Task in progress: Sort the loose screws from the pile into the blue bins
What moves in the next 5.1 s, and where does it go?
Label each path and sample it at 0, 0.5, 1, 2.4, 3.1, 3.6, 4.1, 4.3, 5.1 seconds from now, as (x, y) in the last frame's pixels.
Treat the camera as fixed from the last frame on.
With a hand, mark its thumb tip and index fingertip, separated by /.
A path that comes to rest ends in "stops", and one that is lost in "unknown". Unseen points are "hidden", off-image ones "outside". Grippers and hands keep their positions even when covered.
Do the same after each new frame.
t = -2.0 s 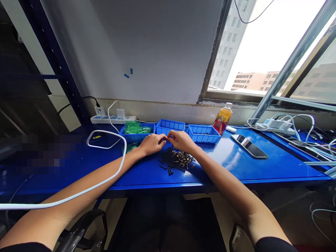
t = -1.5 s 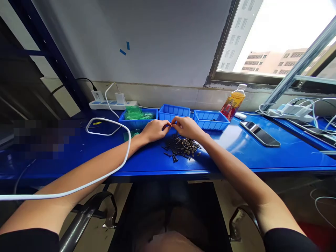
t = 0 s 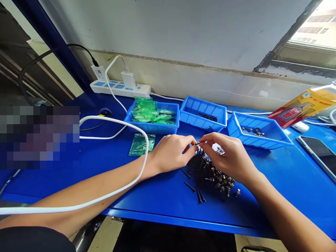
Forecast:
thin black screw: (197, 144) (196, 147) (197, 148) (203, 153) (206, 156) stops
left hand: (195, 148)/(196, 151) (193, 148)/(196, 151) (193, 149)/(196, 152) (197, 159)/(202, 157) (199, 158)/(200, 161) (201, 164)/(203, 160) (200, 161)/(202, 162) stops
right hand: (202, 144)/(198, 145) (199, 151)/(193, 150) (200, 152)/(193, 150) (209, 155)/(203, 153) (210, 155)/(207, 157) (210, 156)/(206, 159) stops

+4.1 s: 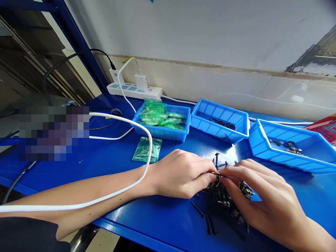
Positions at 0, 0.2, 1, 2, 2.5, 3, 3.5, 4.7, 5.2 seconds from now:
thin black screw: (219, 175) (219, 174) (220, 176) (219, 174) (218, 174) (219, 174) (218, 176) (211, 178) (212, 182)
left hand: (212, 178)/(214, 179) (212, 177)/(213, 177) (210, 179)/(211, 177) (210, 178)/(212, 177) (210, 176)/(211, 176) (209, 176)/(213, 177) (208, 176)/(212, 179) (206, 177)/(208, 185) (209, 177)/(206, 187)
right hand: (226, 177)/(220, 178) (226, 175)/(222, 177) (227, 177)/(221, 180) (227, 176)/(226, 183) (228, 177)/(222, 177) (228, 178)/(224, 179) (229, 179)/(222, 179) (225, 191)/(217, 193) (225, 190)/(219, 197)

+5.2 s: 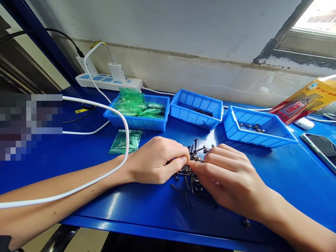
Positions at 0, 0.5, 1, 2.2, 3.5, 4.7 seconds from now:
thin black screw: (188, 163) (194, 156) stops
left hand: (185, 159)/(184, 170) (185, 158)/(191, 159) (185, 158)/(190, 161) (186, 157)/(192, 158) (185, 155)/(194, 155) (185, 155)/(191, 156)
right hand: (198, 167)/(195, 175) (200, 158)/(200, 165) (199, 158)/(198, 162) (202, 155)/(198, 155) (203, 155)/(198, 156) (200, 157)/(197, 158)

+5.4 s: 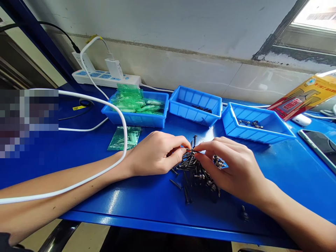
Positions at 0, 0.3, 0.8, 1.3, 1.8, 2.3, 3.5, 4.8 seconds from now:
right hand: (200, 154)/(196, 155) (201, 151)/(196, 154) (202, 151)/(198, 153) (200, 151)/(198, 154) (199, 150)/(198, 150) (203, 149)/(198, 152) (203, 152)/(197, 153) (207, 150)/(200, 155)

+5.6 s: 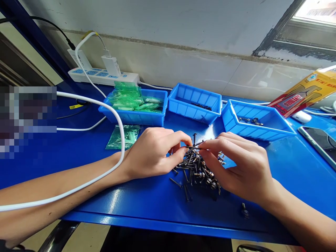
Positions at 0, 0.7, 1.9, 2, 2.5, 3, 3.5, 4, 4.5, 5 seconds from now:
thin black screw: (194, 148) (197, 145) (194, 150) (194, 150) (195, 149) (196, 147) (194, 148) (194, 147) (192, 144) (203, 106)
left hand: (183, 147)/(188, 146) (186, 149)/(190, 149) (184, 152)/(187, 154) (184, 153)/(187, 155) (188, 154)/(190, 153) (190, 153)/(191, 151) (187, 145)/(188, 149) (188, 149)/(189, 148) (184, 141)/(186, 144) (210, 114)/(207, 130)
right hand: (204, 151)/(199, 155) (207, 148)/(203, 155) (202, 152)/(201, 159) (203, 152)/(201, 159) (201, 152)/(197, 153) (203, 150)/(200, 156) (200, 151)/(198, 153) (201, 148)/(199, 152) (199, 146)/(194, 146) (204, 108)/(204, 113)

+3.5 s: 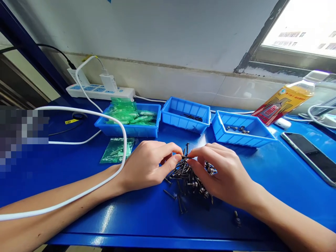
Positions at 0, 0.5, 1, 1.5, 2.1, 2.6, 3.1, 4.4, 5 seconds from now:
thin black screw: (185, 157) (186, 157) (184, 154) (190, 120) (180, 128) (183, 124) (188, 127) (176, 129) (179, 130)
left hand: (179, 156)/(180, 159) (180, 159)/(182, 158) (176, 152)/(179, 154) (197, 127)/(195, 141) (184, 134)/(182, 135) (177, 127)/(179, 130) (186, 138)/(186, 148) (153, 134)/(160, 138) (164, 130)/(172, 127)
right hand: (191, 160)/(189, 162) (191, 157)/(190, 162) (190, 155)/(186, 156) (190, 122)/(191, 126) (181, 126)/(189, 142) (186, 126)/(183, 128) (189, 124)/(184, 125) (183, 132)/(175, 132) (184, 130)/(177, 134)

